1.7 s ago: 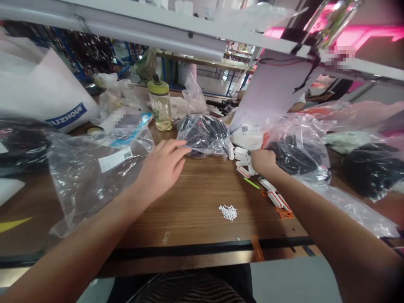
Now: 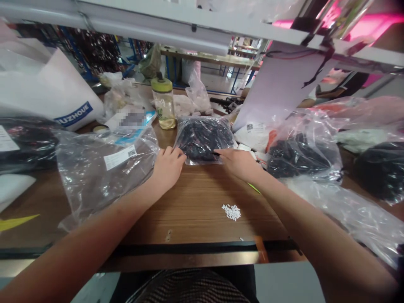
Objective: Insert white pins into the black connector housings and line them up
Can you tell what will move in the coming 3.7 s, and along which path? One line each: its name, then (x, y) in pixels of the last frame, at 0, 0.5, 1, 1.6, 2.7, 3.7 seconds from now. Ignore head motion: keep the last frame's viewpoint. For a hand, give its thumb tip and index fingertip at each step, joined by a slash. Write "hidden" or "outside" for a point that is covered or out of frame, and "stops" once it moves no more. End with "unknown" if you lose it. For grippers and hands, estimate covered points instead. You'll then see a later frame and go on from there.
slim black cutter: (218, 152) (205, 160) hidden hidden hidden (240, 148)
left hand: (183, 163)/(185, 162) (182, 162)/(184, 165) (181, 163)/(181, 168) (191, 163)/(181, 167) (197, 158)/(193, 159) (209, 157)/(206, 156)
right hand: (223, 157)/(216, 152) (205, 174)/(205, 169) (241, 169)/(244, 168) (259, 168)/(255, 167) (203, 166)/(202, 167) (233, 149)/(240, 143)

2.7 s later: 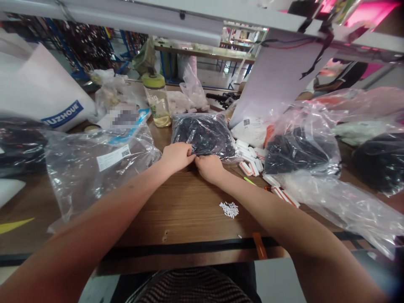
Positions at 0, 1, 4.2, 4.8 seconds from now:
left hand: (194, 156)/(189, 157) (205, 154)/(202, 154) (192, 198)/(198, 190) (192, 197)/(198, 191)
right hand: (199, 164)/(198, 164) (230, 145)/(236, 139) unknown

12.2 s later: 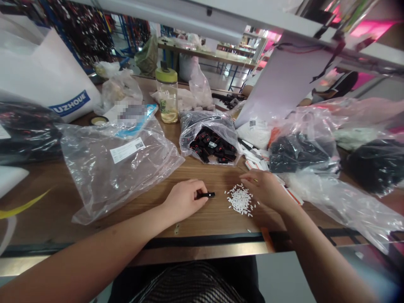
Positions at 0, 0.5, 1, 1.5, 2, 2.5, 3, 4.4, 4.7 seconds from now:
black connector housing: hidden hidden hidden hidden hidden (217, 177) (207, 207) (209, 205) (210, 204)
left hand: (204, 199)/(205, 198) (205, 199)/(205, 198) (205, 199)/(204, 199) (205, 200)/(203, 198) (202, 191)/(203, 189) (207, 191)/(206, 185) (209, 209)/(218, 205) (207, 208)/(213, 202) (207, 207)/(209, 207)

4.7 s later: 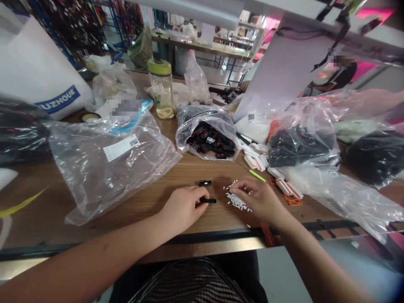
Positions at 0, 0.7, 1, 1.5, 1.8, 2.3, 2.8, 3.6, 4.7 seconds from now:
black connector housing: (208, 200) (204, 201) (207, 199) (209, 199) (208, 199) (208, 199) (205, 200) (204, 200) (205, 191)
left hand: (205, 204)/(207, 203) (205, 203)/(205, 204) (204, 203)/(205, 203) (205, 202)/(205, 203) (204, 203)/(205, 204) (204, 204)/(205, 204) (203, 204)/(204, 203) (202, 203)/(204, 203) (206, 194)/(203, 191)
right hand: (234, 190)/(232, 194) (212, 200)/(213, 207) (214, 200)/(210, 202) (234, 186)/(230, 188) (250, 184)/(247, 187) (237, 186)/(236, 190) (212, 198)/(211, 202) (213, 202)/(210, 204) (227, 160)/(222, 157)

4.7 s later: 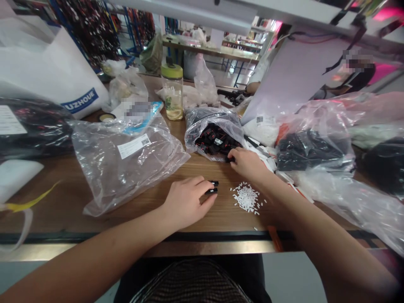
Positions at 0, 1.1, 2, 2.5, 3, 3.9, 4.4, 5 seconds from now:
black connector housing: (231, 158) (212, 210) (209, 206) (210, 206) (208, 206) (213, 207) (213, 206) (208, 207)
left hand: (213, 194)/(210, 190) (211, 213)/(214, 212) (210, 210)/(212, 209) (210, 210)/(213, 209) (209, 211)/(212, 209) stops
right hand: (234, 161)/(229, 159) (268, 199)/(263, 202) (221, 206)/(221, 210) (220, 205)/(220, 210) (217, 207)/(216, 212) (249, 181)/(253, 191) (249, 183)/(249, 190) (216, 207)/(217, 211)

